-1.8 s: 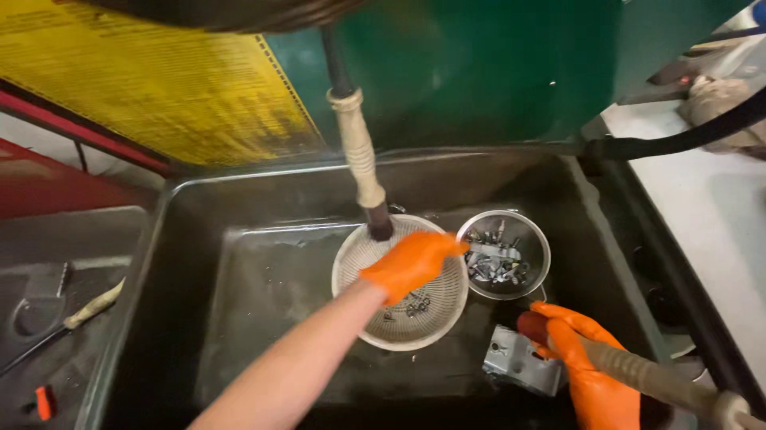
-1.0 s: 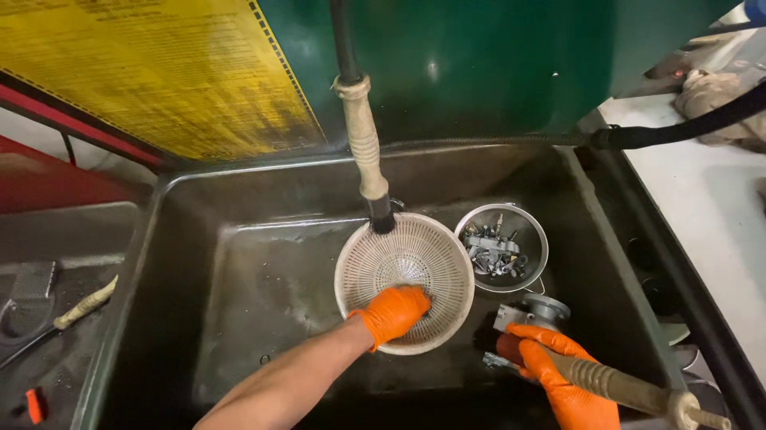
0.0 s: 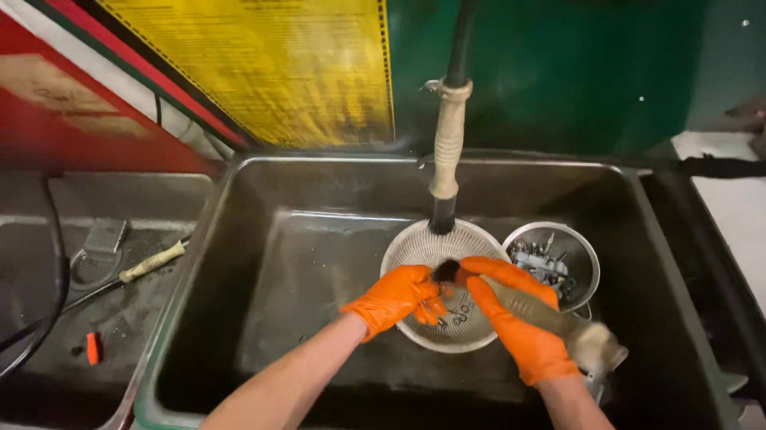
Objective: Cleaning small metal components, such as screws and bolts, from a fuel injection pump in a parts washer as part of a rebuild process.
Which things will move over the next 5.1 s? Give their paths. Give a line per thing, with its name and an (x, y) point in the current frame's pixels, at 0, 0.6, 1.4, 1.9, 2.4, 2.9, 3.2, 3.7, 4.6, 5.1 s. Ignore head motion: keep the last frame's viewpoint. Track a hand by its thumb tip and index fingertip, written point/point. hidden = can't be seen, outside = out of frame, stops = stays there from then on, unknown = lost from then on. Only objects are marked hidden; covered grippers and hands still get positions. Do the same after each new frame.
cleaning brush with beige ribbed handle and red collar: (529, 311) (526, 305) (522, 266) (596, 309) (704, 422) outside outside outside (592, 301) (514, 282)
white plastic colander: (446, 287) (446, 287) (446, 287) (446, 287) (446, 287) (446, 287) (451, 291) (428, 297) (433, 302) (433, 302)
small metal screws and washers: (439, 290) hidden hidden (443, 245) hidden hidden hidden hidden hidden hidden
left hand: (448, 282)/(451, 296) (440, 247)/(452, 241) (438, 225)/(445, 228) (434, 222)/(459, 215) (523, 254)/(516, 255) (516, 256)/(506, 273) (463, 331)/(491, 311) (433, 316)/(445, 322) (432, 228)/(450, 234) (438, 241)/(456, 231)
right hand: (472, 285)/(466, 267) (468, 282)/(461, 267) (453, 253)/(455, 243) (538, 281)/(524, 267) (649, 379)/(619, 355) (684, 417)/(646, 383) (634, 407)/(604, 379) (628, 407)/(602, 378) (535, 272)/(520, 255) (470, 262)/(462, 248)

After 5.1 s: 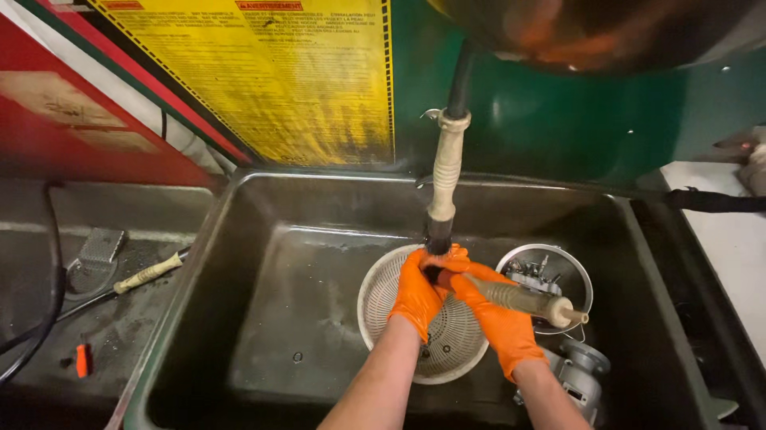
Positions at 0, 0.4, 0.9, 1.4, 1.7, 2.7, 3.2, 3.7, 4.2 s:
cleaning brush with beige ribbed handle and red collar: (505, 295) (527, 296) (594, 393) outside outside outside outside (590, 424) (571, 341)
small metal washers: (432, 264) (427, 261) (435, 259) (508, 260) (559, 261) hidden hidden hidden hidden
left hand: (433, 253)/(451, 244) (428, 241)/(451, 232) (420, 233)/(450, 227) (479, 261)/(489, 258) (556, 253)/(564, 251) (413, 350)/(428, 349) (420, 327)/(431, 332) (432, 254)/(447, 250) (436, 258)/(450, 252)
right hand: (463, 274)/(455, 261) (470, 279)/(458, 263) (542, 359)/(522, 343) (596, 416)/(576, 390) (579, 427)/(571, 397) (577, 427)/(566, 398) (576, 420)/(562, 397) (573, 425)/(564, 394) (511, 307)/(499, 287)

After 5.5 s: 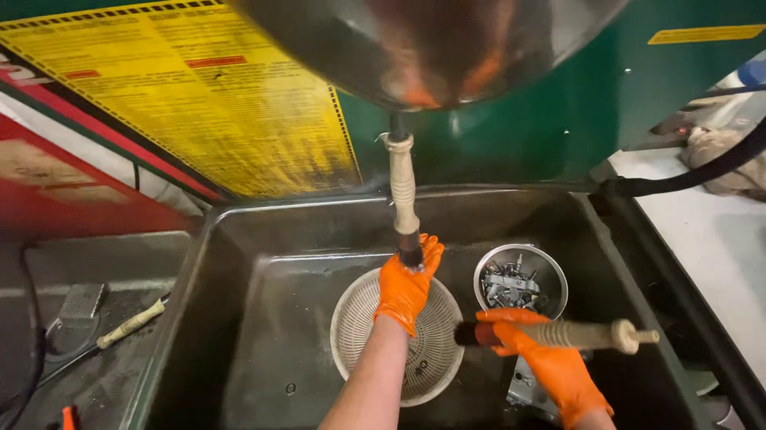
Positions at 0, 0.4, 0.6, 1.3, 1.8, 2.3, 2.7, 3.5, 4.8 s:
cleaning brush with beige ribbed handle and red collar: (554, 334) (562, 346) (536, 309) (509, 270) (617, 402) (638, 429) (642, 429) (635, 423) (623, 416)
left hand: (402, 251)/(421, 238) (408, 256)/(421, 246) (413, 248)/(428, 247) (416, 252)/(419, 247) (423, 254)/(434, 246) (533, 237)/(524, 233) (472, 290)/(473, 298) (408, 361)/(399, 371) (391, 367)/(379, 371)
right hand: (499, 325)/(479, 316) (509, 332)/(487, 319) (480, 289)/(466, 272) (449, 263)/(445, 251) (575, 379)/(551, 360) (592, 400)/(574, 375) (602, 402)/(574, 379) (599, 398)/(578, 375) (589, 398)/(569, 378)

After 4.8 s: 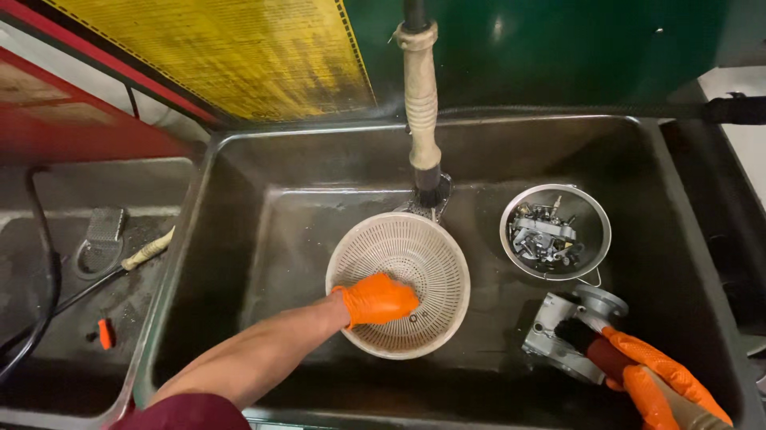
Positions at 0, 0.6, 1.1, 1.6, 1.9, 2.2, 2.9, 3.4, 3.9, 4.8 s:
cleaning brush with beige ribbed handle and red collar: (670, 399) (663, 399) (658, 404) (658, 402) (660, 404) (660, 405) (662, 412) (662, 414) (660, 413) (497, 275)
left hand: (404, 308)/(392, 311) (390, 305)/(394, 293) (389, 274)/(380, 282) (403, 298)/(394, 288) (400, 287)/(406, 296) (409, 285)/(397, 294) (392, 299)/(391, 298) (408, 307)/(398, 315) (421, 313)/(419, 313) (401, 236)/(407, 237)
right hand: (630, 373)/(607, 348) (617, 369)/(596, 344) (614, 371)/(596, 345) (615, 371)/(593, 346) (616, 370)/(595, 345) (615, 371)/(597, 346) (615, 375)/(598, 347) (611, 375)/(597, 349) (609, 377)/(594, 349) (422, 262)/(415, 248)

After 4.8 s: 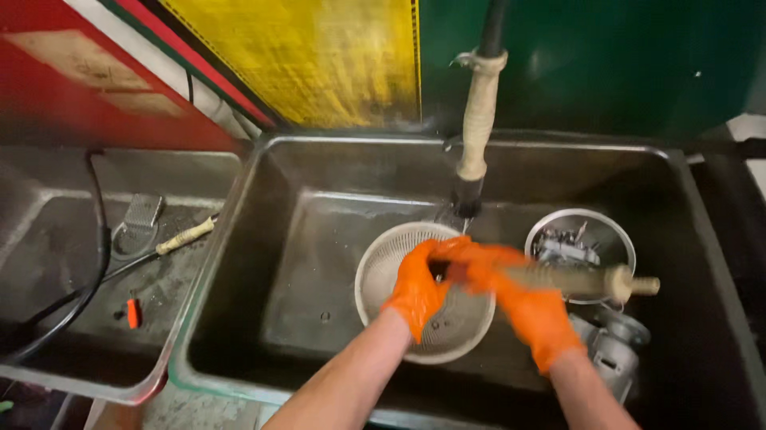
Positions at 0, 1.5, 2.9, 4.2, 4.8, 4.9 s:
cleaning brush with beige ribbed handle and red collar: (541, 279) (655, 310) (695, 334) outside (680, 427) (679, 425)
left hand: (434, 244)/(441, 245) (457, 202)/(479, 195) (463, 216)/(473, 211) (567, 251)/(568, 258) (435, 316)/(438, 323) (437, 308)/(449, 313)
right hand: (469, 262)/(461, 250) (575, 284)/(550, 268) (629, 293)/(597, 278) (616, 387)/(593, 361) stops

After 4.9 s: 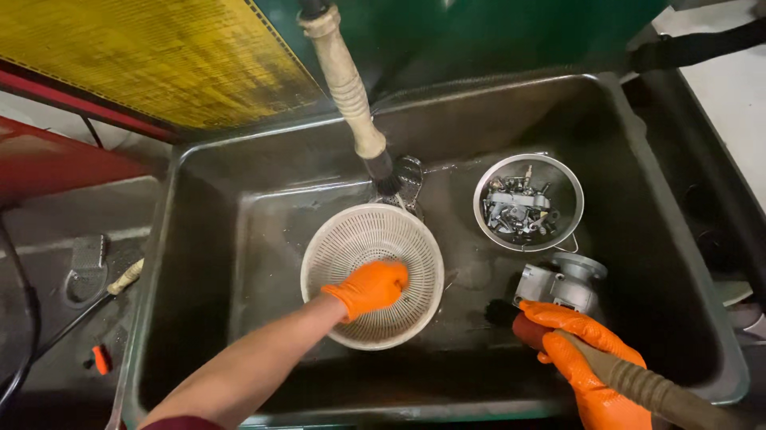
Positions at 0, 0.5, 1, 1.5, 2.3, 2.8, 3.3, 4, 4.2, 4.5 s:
cleaning brush with beige ribbed handle and red collar: (610, 370) (607, 372) (610, 375) (592, 368) (567, 363) (573, 367) (585, 371) (611, 362) stops
small metal rings: (391, 301) (391, 301) (391, 301) hidden hidden hidden (435, 242) (400, 211) (401, 210) (414, 219)
left hand: (390, 288)/(404, 290) (372, 267)/(372, 278) (359, 288)/(363, 291) (372, 303)/(375, 294) (358, 297)/(363, 306) (392, 303)/(395, 296) (456, 222)/(441, 253) (401, 199)/(421, 192) (404, 187)/(417, 186) (425, 194)/(433, 179)
right hand: (552, 342)/(527, 320) (551, 341)/(528, 317) (551, 346)/(529, 320) (532, 342)/(517, 319) (519, 342)/(504, 321) (515, 343)/(504, 322) (522, 341)/(506, 318) (550, 329)/(528, 308) stops

